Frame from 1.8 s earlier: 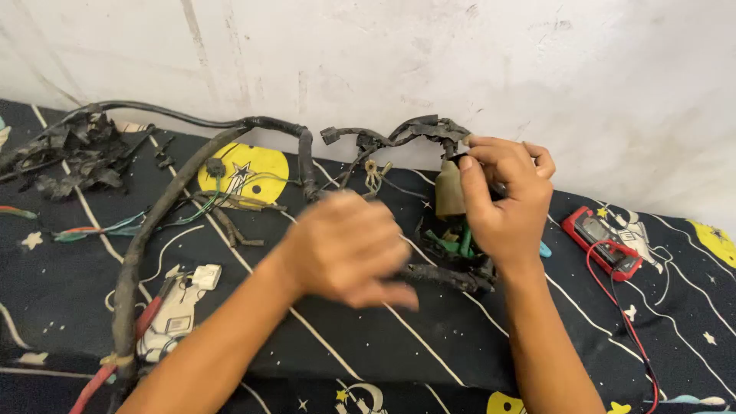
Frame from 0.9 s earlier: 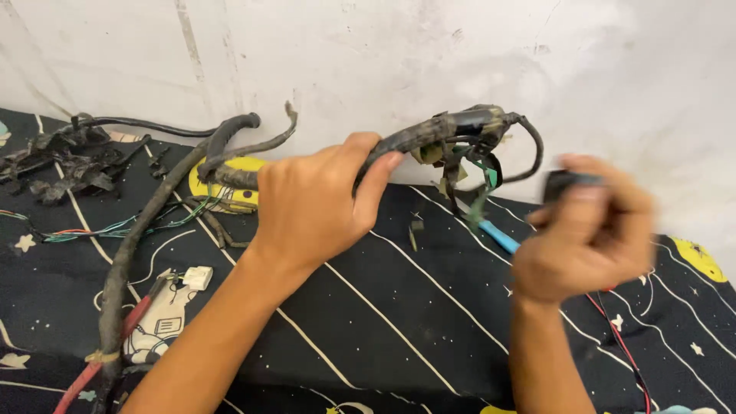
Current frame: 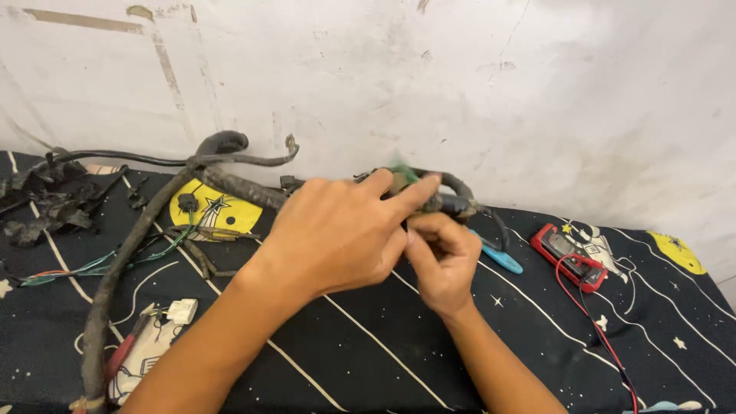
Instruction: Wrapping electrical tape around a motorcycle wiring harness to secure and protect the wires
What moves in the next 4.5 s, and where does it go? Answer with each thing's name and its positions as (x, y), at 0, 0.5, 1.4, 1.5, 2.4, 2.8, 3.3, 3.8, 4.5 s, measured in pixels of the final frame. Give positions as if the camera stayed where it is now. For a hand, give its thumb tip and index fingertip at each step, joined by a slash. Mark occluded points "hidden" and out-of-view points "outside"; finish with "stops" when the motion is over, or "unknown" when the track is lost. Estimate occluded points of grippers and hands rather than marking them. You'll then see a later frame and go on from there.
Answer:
black motorcycle wiring harness: (244, 189) (230, 169) (238, 301) (244, 305) (250, 307) (251, 307) (247, 298) (237, 309) (230, 321)
roll of black electrical tape: (416, 231) (412, 254) (411, 329) (412, 339) (429, 332) (429, 335) (429, 319) (424, 331) hidden
left hand: (404, 231)/(434, 173) (401, 204)/(377, 195) (391, 299)/(364, 292) (392, 307)/(371, 295) (397, 325)/(405, 290) (396, 323)/(409, 295) (412, 298)/(415, 278) (394, 305)/(403, 280) (373, 343)/(379, 316)
right hand: (408, 233)/(407, 234) (424, 246)/(416, 246) (418, 300)/(411, 310) (416, 306)/(407, 312) (424, 299)/(424, 318) (418, 300)/(430, 326) (432, 311)/(431, 296) (415, 329)/(420, 331) (375, 321)/(385, 311)

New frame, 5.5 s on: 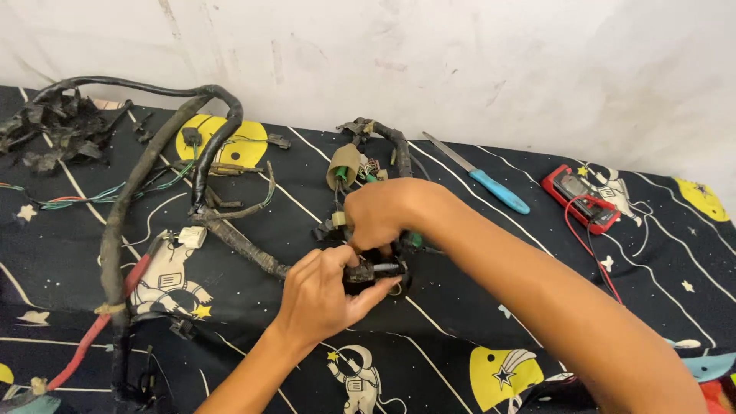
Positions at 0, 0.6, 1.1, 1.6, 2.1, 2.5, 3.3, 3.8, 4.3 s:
black motorcycle wiring harness: (239, 243) (239, 246) (262, 243) (257, 248) (254, 243) (221, 237) (222, 254) (228, 251) (199, 230)
roll of black electrical tape: (374, 251) (384, 240) (395, 232) (409, 222) (425, 210) (406, 274) (350, 222) (365, 229) (367, 212)
left hand: (396, 282)/(349, 255) (398, 278)/(358, 266) (411, 259)/(384, 241) (400, 232)/(380, 269) (390, 218)/(380, 257) (375, 223)/(341, 268) (359, 250)/(353, 225) (369, 269)/(366, 245) (357, 248)/(340, 235)
right hand: (360, 251)/(386, 257) (361, 250)/(375, 242) (393, 203)/(397, 209) (391, 198)/(388, 180) (412, 218)/(406, 201) (419, 269)/(413, 257) (371, 249)/(382, 262) (350, 242)/(361, 191) (381, 219)/(371, 184)

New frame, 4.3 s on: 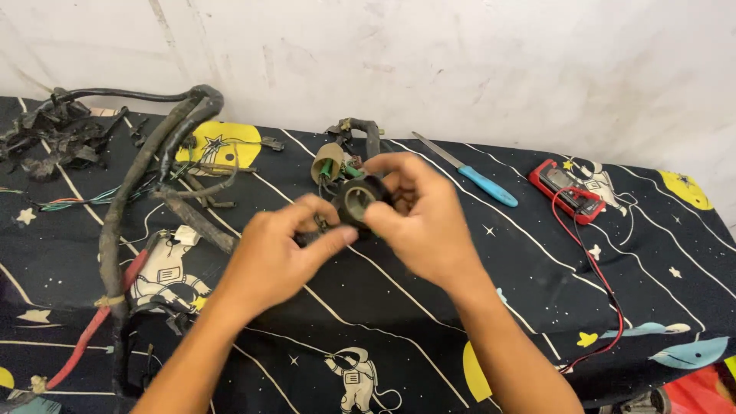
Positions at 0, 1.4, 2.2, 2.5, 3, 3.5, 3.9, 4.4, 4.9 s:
black motorcycle wiring harness: (200, 223) (148, 157) (217, 230) (225, 238) (224, 238) (227, 239) stops
roll of black electrical tape: (360, 201) (335, 187) hidden hidden (360, 235) (369, 232) (405, 251) (401, 269) hidden
left hand: (352, 237)/(335, 227) (365, 147)/(320, 165) (377, 279)/(338, 241) (380, 270)/(350, 250) (362, 263)/(345, 258) (354, 260)/(344, 257) (385, 269)/(344, 264) (376, 265)/(339, 251) (369, 260)/(344, 247)
right hand: (373, 208)/(363, 175) (319, 233)/(360, 174) (340, 230)/(343, 218) (347, 239)/(350, 225) (355, 233)/(359, 212) (377, 235)/(383, 203) (417, 256)/(411, 222) (410, 277)/(389, 253) (371, 281)/(371, 258)

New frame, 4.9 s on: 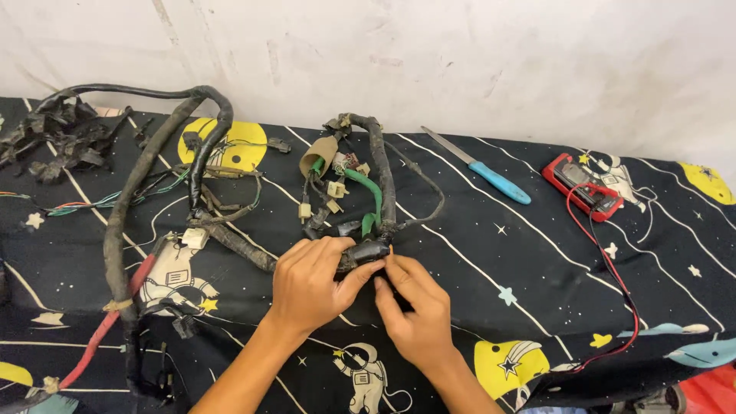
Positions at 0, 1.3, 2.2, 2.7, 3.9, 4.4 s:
roll of black electrical tape: hidden (364, 227) (390, 255) (403, 268) hidden (391, 221)
left hand: (378, 260)/(353, 247) (357, 255)/(354, 251) (386, 264)/(352, 251) (385, 266)/(351, 257) (376, 240)/(364, 262) (372, 244)/(371, 222)
right hand: (381, 281)/(381, 258) (369, 227)/(359, 172) (418, 260)/(410, 251) (389, 277)/(398, 260) (398, 268)/(402, 227) (368, 241)/(374, 188)

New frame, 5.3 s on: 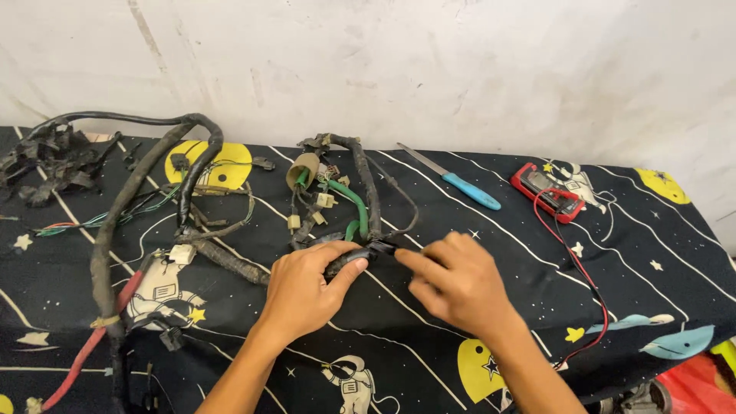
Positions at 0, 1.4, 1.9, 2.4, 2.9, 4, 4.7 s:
black motorcycle wiring harness: (230, 261) (224, 259) (223, 254) (233, 251) (237, 252) (248, 245) (245, 250)
roll of black electrical tape: hidden (385, 219) (390, 209) (386, 199) (409, 223) (431, 231) (417, 216)
left hand: (361, 262)/(360, 249) (361, 271)/(372, 204) (392, 217)/(387, 211) (391, 218)/(388, 215) (375, 236)/(405, 238) (417, 206)/(412, 205) (394, 197)/(417, 198)
right hand: (414, 270)/(398, 257) (394, 243)/(393, 222) (410, 219)/(424, 204) (411, 206)/(412, 194) (400, 227)/(404, 240) (416, 241)/(422, 240) (410, 234)/(404, 217)

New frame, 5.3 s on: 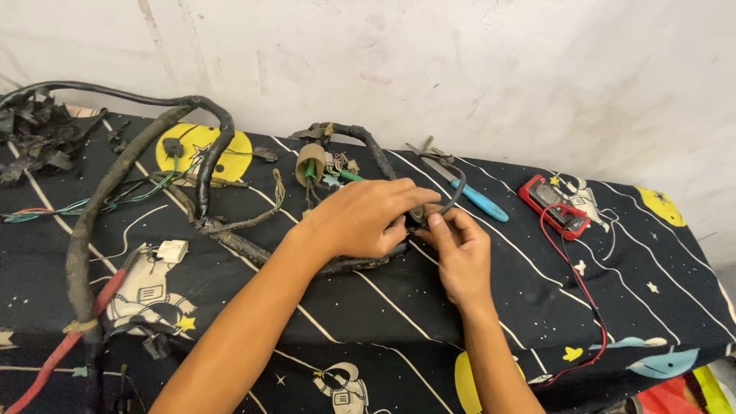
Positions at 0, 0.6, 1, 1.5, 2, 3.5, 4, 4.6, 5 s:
black motorcycle wiring harness: (244, 247) (253, 247) (255, 247) (252, 247) (255, 245) (254, 243) (258, 245) stops
roll of black electrical tape: (423, 214) (419, 212) (415, 210) (429, 238) (441, 240) hidden hidden (445, 239) (446, 239)
left hand: (399, 222)/(436, 199) (437, 227)/(465, 220) (425, 188)/(425, 175) (435, 214)/(432, 205) (436, 210)/(434, 206) (413, 225)/(435, 212) (437, 240)/(452, 230) (446, 232)/(467, 172) (414, 217)/(442, 199)
right hand: (432, 214)/(427, 214) (456, 203)/(435, 193) (420, 235)/(432, 186) (415, 258)/(442, 184) (427, 259)/(432, 222) (429, 231)/(430, 219) (438, 227)/(447, 216) (414, 240)/(433, 202) (421, 251)/(436, 201)

